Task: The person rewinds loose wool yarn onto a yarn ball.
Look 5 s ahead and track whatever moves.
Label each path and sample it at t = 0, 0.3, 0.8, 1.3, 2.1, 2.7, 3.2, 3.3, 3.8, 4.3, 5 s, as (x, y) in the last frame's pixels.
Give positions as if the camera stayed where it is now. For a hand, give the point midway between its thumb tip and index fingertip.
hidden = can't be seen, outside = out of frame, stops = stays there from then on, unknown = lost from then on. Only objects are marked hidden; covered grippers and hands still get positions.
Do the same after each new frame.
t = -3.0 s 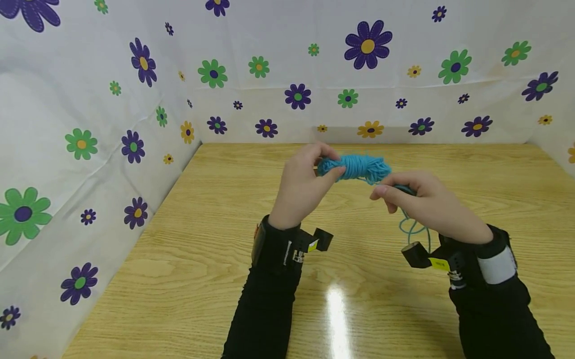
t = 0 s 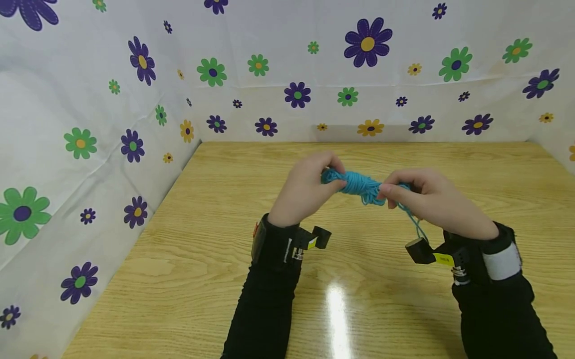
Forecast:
blue wool yarn bundle: (358, 184) (358, 191) (375, 206) (375, 176) (357, 160) (358, 184) (372, 210) (374, 211) (376, 189) (374, 168) (357, 154)
left hand: (332, 179) (334, 185) (343, 194) (336, 172) (329, 161) (334, 180) (344, 198) (345, 198) (339, 180) (336, 166) (323, 153)
right hand: (369, 193) (378, 186) (384, 176) (364, 187) (353, 196) (366, 193) (377, 187) (379, 186) (372, 184) (355, 187) (347, 195)

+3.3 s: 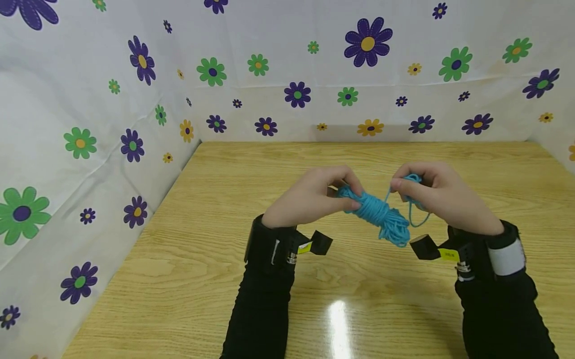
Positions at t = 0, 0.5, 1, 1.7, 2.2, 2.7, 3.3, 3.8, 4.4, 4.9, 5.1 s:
blue wool yarn bundle: (375, 210) (376, 188) (374, 168) (358, 154) (346, 147) (344, 152) (365, 193) (377, 207) (374, 194) (373, 177) (370, 168)
left hand: (345, 198) (339, 179) (336, 165) (323, 153) (315, 150) (318, 153) (342, 185) (347, 194) (341, 181) (336, 169) (332, 162)
right hand: (379, 186) (373, 183) (356, 186) (347, 195) (343, 207) (346, 211) (366, 190) (372, 187) (370, 185) (358, 189) (351, 194)

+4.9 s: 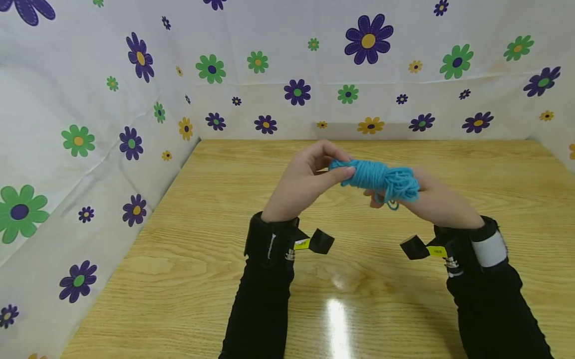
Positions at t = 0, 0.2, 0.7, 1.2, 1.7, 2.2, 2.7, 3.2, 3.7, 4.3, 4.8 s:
blue wool yarn bundle: (374, 176) (370, 167) (358, 153) (354, 154) (354, 166) (363, 186) (377, 209) (380, 191) (372, 171) stops
left hand: (336, 167) (332, 161) (325, 152) (325, 154) (331, 163) (341, 180) (350, 196) (342, 179) (333, 163) (334, 162) (334, 158)
right hand: (358, 188) (351, 192) (340, 206) (344, 211) (355, 206) (374, 189) (380, 181) (368, 182) (350, 190) (352, 182) (343, 189)

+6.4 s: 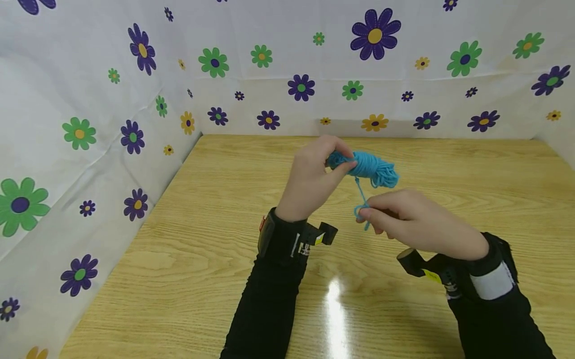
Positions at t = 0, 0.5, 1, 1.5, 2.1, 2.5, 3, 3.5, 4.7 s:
blue wool yarn bundle: (364, 166) (367, 187) (380, 210) (383, 191) (373, 163) (369, 156) (366, 154) (365, 154) (378, 187)
left hand: (341, 162) (347, 179) (354, 194) (348, 179) (339, 158) (339, 157) (337, 155) (337, 155) (351, 180)
right hand: (348, 219) (372, 195) (382, 179) (374, 176) (352, 187) (350, 193) (353, 187) (364, 175) (374, 169)

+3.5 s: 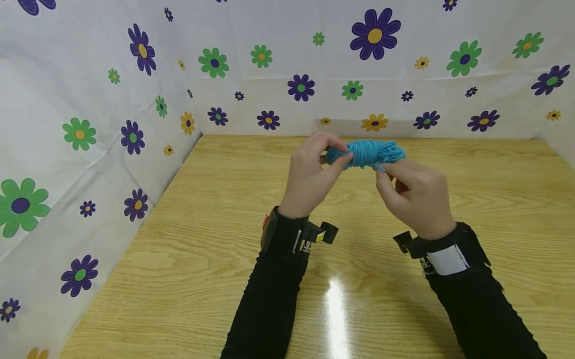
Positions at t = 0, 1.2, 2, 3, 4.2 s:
blue wool yarn bundle: (365, 154) (378, 187) (383, 182) (375, 152) hidden
left hand: (337, 155) (351, 180) (347, 172) (342, 155) unknown
right hand: (364, 175) (374, 169) (377, 164) (362, 162) unknown

